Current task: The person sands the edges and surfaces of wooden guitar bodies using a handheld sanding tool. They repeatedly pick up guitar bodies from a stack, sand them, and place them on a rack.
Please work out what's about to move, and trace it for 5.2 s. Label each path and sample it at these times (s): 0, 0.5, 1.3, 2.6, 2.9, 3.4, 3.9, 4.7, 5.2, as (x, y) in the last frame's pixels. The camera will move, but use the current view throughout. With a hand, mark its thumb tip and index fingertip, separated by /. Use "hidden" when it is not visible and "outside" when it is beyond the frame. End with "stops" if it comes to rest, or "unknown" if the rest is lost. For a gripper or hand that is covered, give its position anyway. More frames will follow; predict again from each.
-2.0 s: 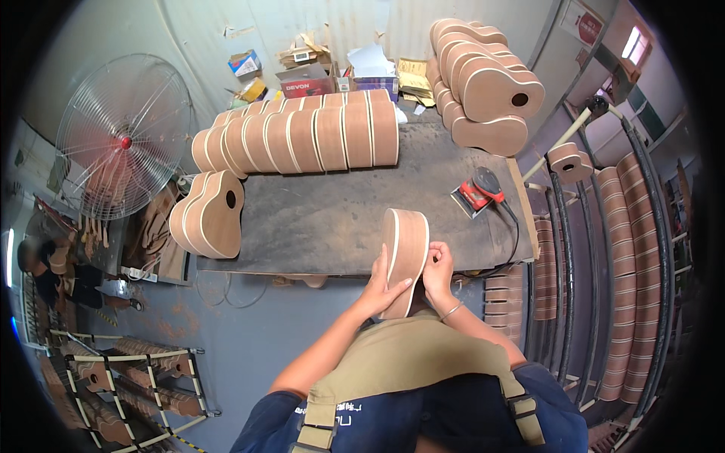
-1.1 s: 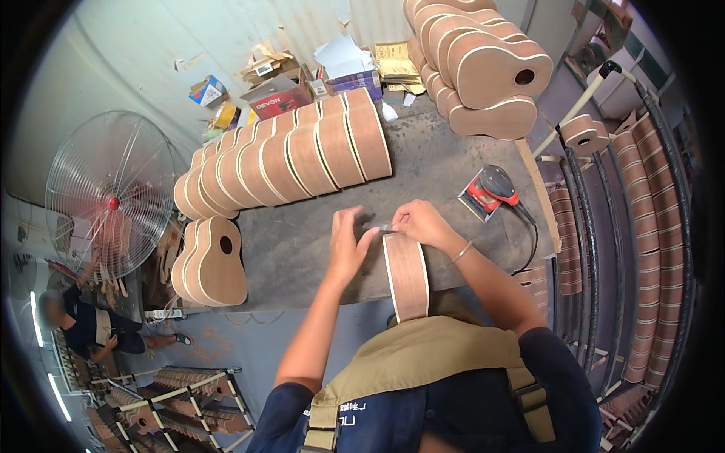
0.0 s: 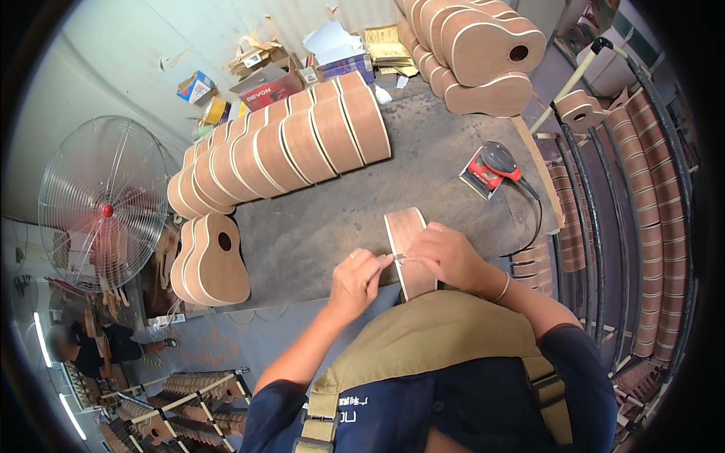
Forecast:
wooden guitar body: (410, 251) (410, 251) (410, 251) (410, 251) (410, 251) (410, 251) (410, 251) (396, 246) (413, 301)
thin metal scraper blade: (398, 257) (410, 303) (413, 275) (414, 228) (420, 246) (429, 265) (427, 272) (471, 236) (403, 258)
left hand: (380, 265)/(387, 260) (397, 312)/(405, 307) (399, 283)/(402, 277) (399, 237)/(399, 235) (402, 258)/(404, 252) (412, 277)/(410, 273) (409, 288)/(417, 278) (369, 279)/(348, 253) (432, 339)/(395, 319)
right hand: (415, 258)/(409, 254) (431, 305)/(420, 301) (433, 276)/(427, 268) (437, 232)/(424, 224) (439, 250)/(424, 242) (447, 267)/(433, 264) (448, 279)/(435, 270) (478, 255)/(476, 244) (418, 270)/(416, 266)

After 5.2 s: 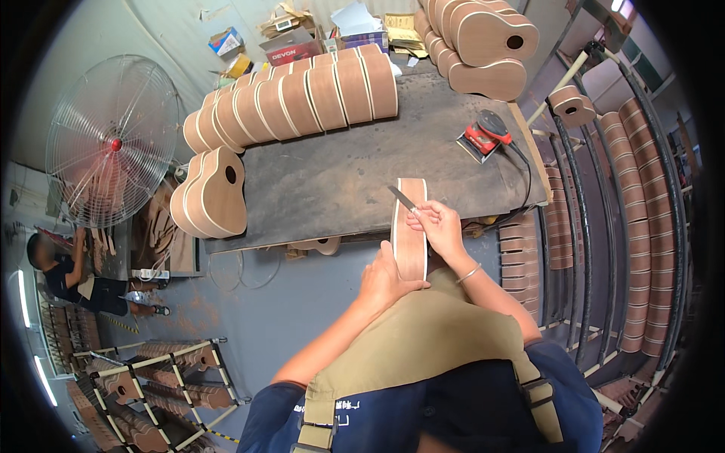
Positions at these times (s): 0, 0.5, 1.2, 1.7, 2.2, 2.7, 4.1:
wooden guitar body: (410, 232) (412, 224) (411, 214) stops
thin metal scraper blade: (402, 198) (415, 180) (396, 188) (391, 184) (392, 187) (394, 203) (405, 181)
left hand: (425, 282)/(390, 257) (408, 246)/(390, 247) (383, 194)/(384, 194) (380, 189)/(379, 190) (378, 191)/(379, 191) (378, 210)/(384, 204) (392, 184)/(394, 185)
right hand: (415, 211)/(413, 209) (431, 189)/(428, 186) (405, 188)/(404, 188) (401, 182)/(400, 183) (404, 188)/(403, 187) (414, 210)/(407, 205) (417, 181)/(411, 179)

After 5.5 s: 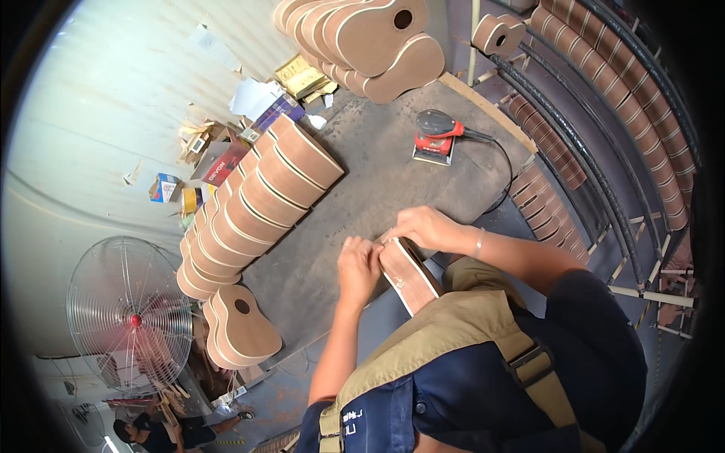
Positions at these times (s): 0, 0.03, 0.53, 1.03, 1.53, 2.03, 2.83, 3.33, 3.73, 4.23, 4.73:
thin metal scraper blade: (383, 243) (388, 245) (382, 236) (431, 298) (445, 217) (408, 221) (389, 216) (369, 260) (369, 265) (362, 254) (370, 268)
left hand: (377, 251)/(375, 250) (379, 258)/(378, 255) (378, 250)/(376, 248) (416, 302)/(415, 302) (409, 293)/(363, 281) (394, 278)/(379, 266) (390, 264)/(351, 259) (366, 268)/(366, 269) (361, 268)/(362, 269) (354, 263)/(357, 261) (360, 277)/(363, 273)
right hand: (402, 235)/(388, 235) (408, 241)/(392, 240) (406, 234)/(392, 235) (446, 284)/(434, 283) (453, 230)/(451, 227) (414, 238)/(413, 236) (400, 224)/(400, 222) (376, 250)/(377, 249) (373, 253)/(374, 251) (369, 247)/(369, 246) (376, 260)/(375, 258)

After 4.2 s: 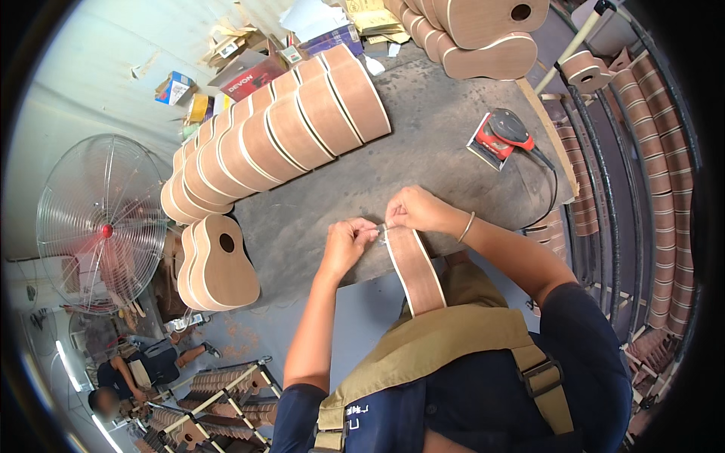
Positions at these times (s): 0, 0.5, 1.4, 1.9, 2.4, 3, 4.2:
thin metal scraper blade: (382, 229) (388, 248) (398, 273) (397, 216) (398, 221) (405, 248) (414, 253)
left hand: (370, 234)/(372, 233) (373, 253)/(378, 250) (385, 281)/(388, 281) (386, 218)/(389, 215) (389, 225)/(394, 220) (390, 256)/(396, 249) (401, 263)/(403, 263)
right hand: (393, 225)/(392, 223) (400, 243)/(399, 241) (422, 278)/(410, 275) (408, 210)/(404, 211) (410, 217)/(404, 216) (423, 247)/(410, 245) (435, 260)/(418, 253)

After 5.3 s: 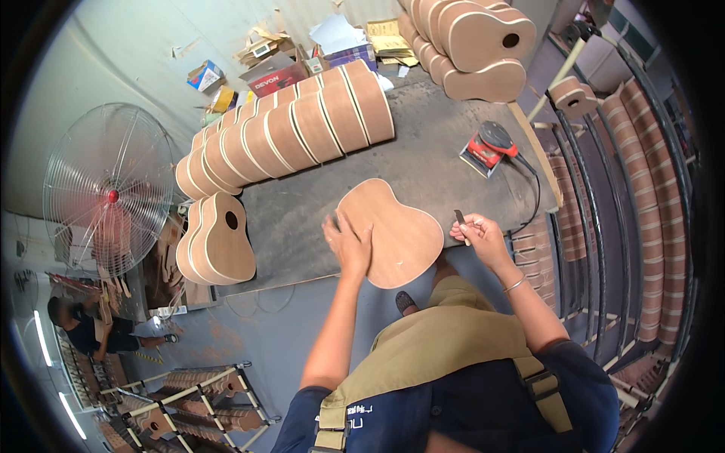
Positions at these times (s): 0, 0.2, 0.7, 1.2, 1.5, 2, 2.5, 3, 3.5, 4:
wooden guitar body: (389, 233) (392, 233) (398, 239) (394, 239) (389, 239) (391, 239) (414, 218) stops
thin metal scraper blade: (461, 222) (445, 191) (361, 189) (404, 215) (437, 245) (422, 273) (400, 168) (460, 214) (446, 174) (439, 243)
left hand: (372, 227)/(346, 208) (418, 236)/(406, 203) (360, 199)/(353, 192) (368, 193)/(358, 187) (368, 188)/(358, 183) (378, 196)/(354, 179) (420, 261)/(382, 204) (421, 255)/(386, 200) (418, 246)/(392, 204) (419, 244)/(393, 203)
right hand: (461, 224)/(456, 225) (445, 197)/(439, 192) (370, 187)/(363, 186) (412, 219)/(405, 217) (437, 251)/(433, 246) (426, 278)/(418, 275) (407, 168)/(401, 167) (458, 219)/(455, 214) (449, 179)/(445, 174) (440, 248)/(436, 243)

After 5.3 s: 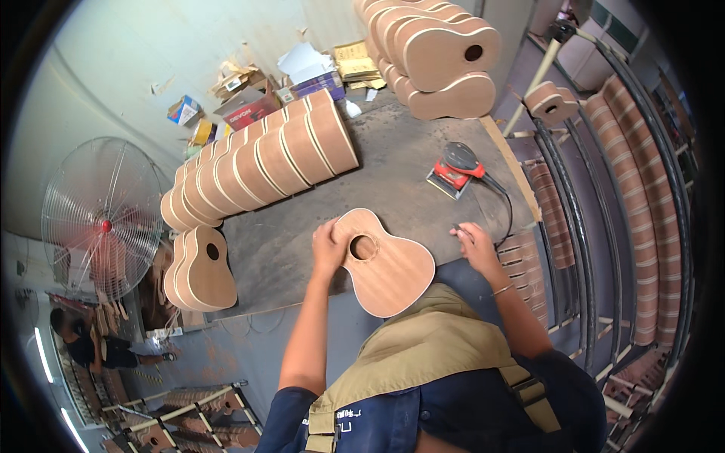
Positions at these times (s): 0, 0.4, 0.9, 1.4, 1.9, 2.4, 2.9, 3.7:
wooden guitar body: (382, 263) (388, 262) (389, 261) (389, 260) (390, 262) (389, 260) (393, 260) (399, 262)
thin metal scraper blade: (460, 231) (369, 205) (386, 221) (416, 221) (372, 209) (419, 240) (428, 226) (437, 290)
left hand: (352, 230)/(340, 219) (370, 237)/(347, 220) (370, 235)/(347, 220) (367, 232)/(346, 216) (369, 235)/(348, 219) (367, 231)/(346, 217) (365, 250)/(347, 225) (372, 262)/(368, 233)
right hand: (458, 234)/(456, 231) (374, 205)/(367, 202) (389, 227)/(384, 225) (419, 223)/(411, 221) (375, 211)/(369, 211) (423, 243)/(417, 242) (429, 231)/(424, 228) (433, 294)/(428, 290)

